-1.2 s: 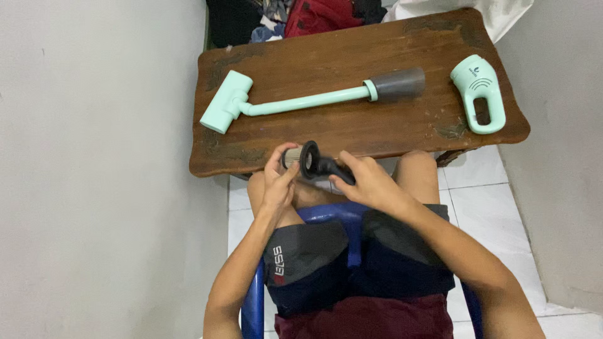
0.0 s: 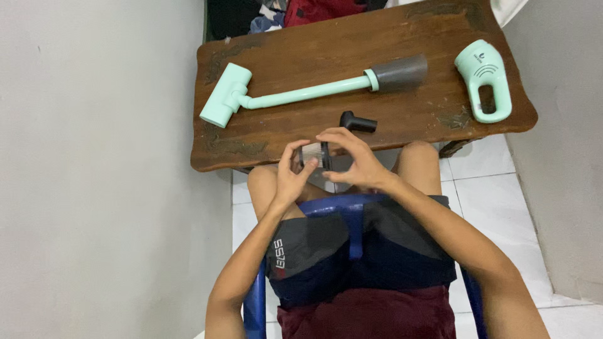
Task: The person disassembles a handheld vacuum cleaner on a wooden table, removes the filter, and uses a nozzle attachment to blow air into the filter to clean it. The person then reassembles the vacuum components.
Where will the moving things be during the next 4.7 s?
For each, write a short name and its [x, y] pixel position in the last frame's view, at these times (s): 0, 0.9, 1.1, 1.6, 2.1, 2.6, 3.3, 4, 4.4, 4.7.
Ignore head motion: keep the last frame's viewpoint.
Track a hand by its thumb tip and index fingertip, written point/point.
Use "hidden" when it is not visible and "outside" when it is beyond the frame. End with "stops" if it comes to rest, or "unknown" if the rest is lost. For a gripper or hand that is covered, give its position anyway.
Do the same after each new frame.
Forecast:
cylindrical filter with black rim: [315, 155] [314, 164] [319, 166] [323, 157] [432, 100] [438, 111] [445, 113] hidden hidden hidden
translucent gray dust cup: [398, 74] [398, 74] [398, 74] [398, 74] [398, 74] [398, 74] [394, 82] [407, 98] [413, 102] [412, 112]
left hand: [317, 161]/[309, 142] [312, 158]/[312, 146] [320, 168]/[317, 154] [319, 163]/[313, 148] [321, 177]/[316, 181] [307, 161]/[304, 145] [320, 103]/[314, 89] [324, 102]/[318, 96] [325, 91]/[321, 95] [333, 92]/[326, 103]
right hand: [325, 176]/[318, 138] [324, 179]/[318, 147] [327, 151]/[318, 155] [330, 176]/[326, 141] [416, 108]/[442, 86] [421, 111]/[455, 90] [429, 114]/[474, 93] [412, 97]/[416, 101] [421, 103]/[440, 88] [420, 125]/[442, 86]

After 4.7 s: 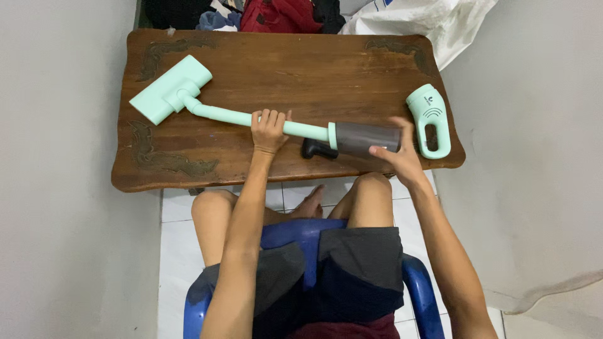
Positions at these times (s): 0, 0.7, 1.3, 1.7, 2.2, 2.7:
mint vacuum tube with floor head: [231, 117] [233, 116] [236, 114] [233, 112] [231, 105] [232, 104]
translucent gray dust cup: [365, 139] [363, 154] [407, 155] [404, 156] [400, 159] [370, 128]
left hand: [290, 108]/[282, 118] [289, 115]/[284, 121] [288, 115]/[283, 121] [286, 112]/[283, 115] [293, 121]/[287, 102] [282, 123]/[272, 91]
right hand: [371, 152]/[391, 118] [367, 177]/[384, 141] [404, 179]/[430, 161] [401, 182]/[430, 161] [398, 184]/[432, 162] [417, 132]/[380, 120]

